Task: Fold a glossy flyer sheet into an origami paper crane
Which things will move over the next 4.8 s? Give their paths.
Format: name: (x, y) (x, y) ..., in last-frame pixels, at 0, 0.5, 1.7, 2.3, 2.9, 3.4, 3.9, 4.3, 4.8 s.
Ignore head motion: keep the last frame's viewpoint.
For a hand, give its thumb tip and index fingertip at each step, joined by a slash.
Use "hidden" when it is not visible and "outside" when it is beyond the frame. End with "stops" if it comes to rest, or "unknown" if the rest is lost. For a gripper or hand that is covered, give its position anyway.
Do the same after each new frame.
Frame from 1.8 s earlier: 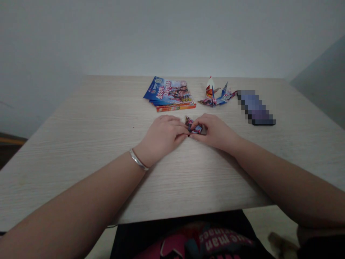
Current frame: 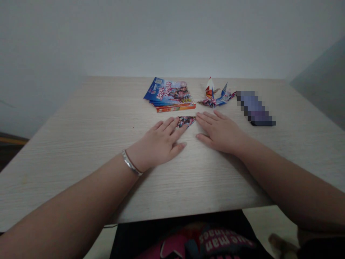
partly folded glossy flyer: (183, 122) (184, 122) (188, 127) (187, 128) (187, 130) (186, 128) (190, 129) stops
left hand: (184, 144)/(184, 125) (183, 143)/(188, 127) (184, 133)/(185, 125) (183, 130)/(182, 125) (182, 135)/(181, 132) (181, 134)/(182, 134) (183, 146)/(187, 131) (184, 145)/(188, 132) (181, 140)/(186, 133)
right hand: (195, 135)/(194, 118) (195, 135)/(191, 118) (191, 134)/(193, 114) (189, 135)/(192, 115) (191, 134)/(192, 129) stops

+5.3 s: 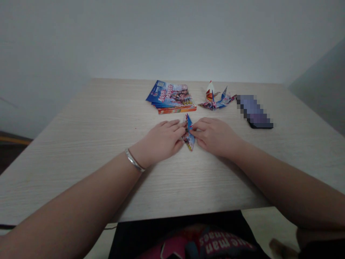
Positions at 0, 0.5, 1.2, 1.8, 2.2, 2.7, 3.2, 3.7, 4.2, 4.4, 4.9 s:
left hand: (184, 141)/(185, 134) (183, 139)/(188, 132) (183, 135)/(183, 125) (183, 135)/(181, 126) (185, 134)/(186, 132) (185, 141)/(183, 134) (183, 135)/(179, 135) (183, 132)/(185, 125) (184, 139)/(185, 136) stops
right hand: (196, 138)/(191, 136) (196, 136)/(189, 135) (191, 134)/(186, 126) (190, 131)/(189, 124) (197, 134)/(185, 130) (194, 134)/(189, 129) (193, 139)/(188, 134) (195, 131)/(190, 128) (197, 134)/(190, 135) (197, 133)/(190, 133) (201, 137)/(189, 134)

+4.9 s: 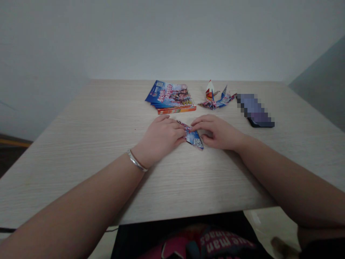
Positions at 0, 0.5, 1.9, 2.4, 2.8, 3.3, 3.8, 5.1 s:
partly folded glossy flyer: (191, 135) (190, 137) (187, 136) (188, 135) (188, 134) (190, 129) (187, 124) (188, 130)
left hand: (186, 139)/(185, 136) (185, 139)/(184, 137) (181, 129)/(178, 130) (187, 137)/(181, 132) (191, 140)/(182, 131) (183, 137)/(187, 135) (187, 143)/(185, 124) (183, 136)/(186, 133)
right hand: (202, 137)/(190, 134) (197, 139)/(191, 137) (191, 130)/(193, 129) (191, 130)/(193, 130) (192, 131)/(186, 128) (193, 133)/(191, 127) (191, 136)/(186, 121) (191, 135)/(187, 129)

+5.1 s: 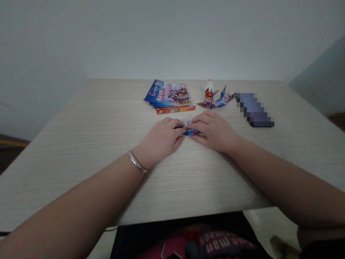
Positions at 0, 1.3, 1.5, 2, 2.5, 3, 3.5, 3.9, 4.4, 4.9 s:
left hand: (184, 136)/(186, 132) (184, 136)/(180, 139) (183, 136)/(179, 139) (184, 137)/(181, 140) (182, 136)/(179, 139) (181, 136)/(179, 139) (181, 135)/(179, 138) (181, 136)/(181, 135) (179, 137)/(186, 139) (181, 141)/(186, 143)
right hand: (191, 134)/(188, 128) (190, 139)/(189, 138) (190, 138)/(190, 138) (190, 137)/(191, 139) (189, 136)/(194, 138) (189, 135)/(194, 138) (188, 136)/(194, 137) (190, 136)/(191, 134) stops

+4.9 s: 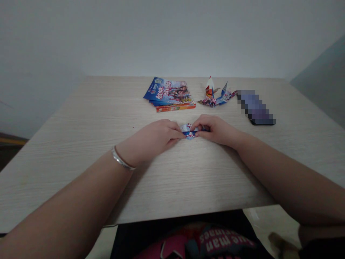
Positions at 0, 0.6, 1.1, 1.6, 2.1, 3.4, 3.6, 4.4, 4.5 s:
partly folded glossy flyer: (189, 132) (187, 125) (187, 125) (188, 124) (188, 127) (186, 130) stops
left hand: (179, 139)/(185, 141) (180, 136)/(183, 133) (179, 136)/(175, 137) (176, 136)/(174, 137) (183, 134)/(181, 126) (179, 136)/(183, 135) (182, 137)/(183, 136) (182, 135)/(180, 138) (182, 135)/(180, 138)
right hand: (195, 134)/(191, 133) (193, 130)/(186, 132) (199, 132)/(192, 132) (200, 133)/(195, 134) (198, 129)/(190, 130) (187, 135)/(189, 135) (187, 133)/(188, 134) stops

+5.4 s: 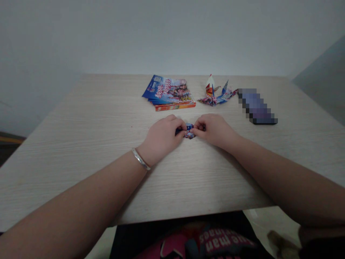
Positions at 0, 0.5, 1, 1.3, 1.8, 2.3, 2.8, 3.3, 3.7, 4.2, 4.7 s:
partly folded glossy flyer: (189, 131) (190, 130) (192, 125) (193, 125) (193, 125) (192, 124) (194, 123) (197, 123) (196, 122) (194, 123) (197, 123)
left hand: (184, 132)/(184, 132) (185, 131)/(185, 133) (187, 135)/(189, 130) stops
right hand: (191, 130)/(196, 132) (193, 129)/(197, 132) (196, 126)/(200, 127) (200, 126)/(199, 125) (201, 127)/(195, 127) (200, 129)/(194, 130) (205, 129)/(200, 131) (209, 128)/(203, 130) (206, 129)/(200, 130) (202, 131)/(197, 130) (211, 128)/(207, 129)

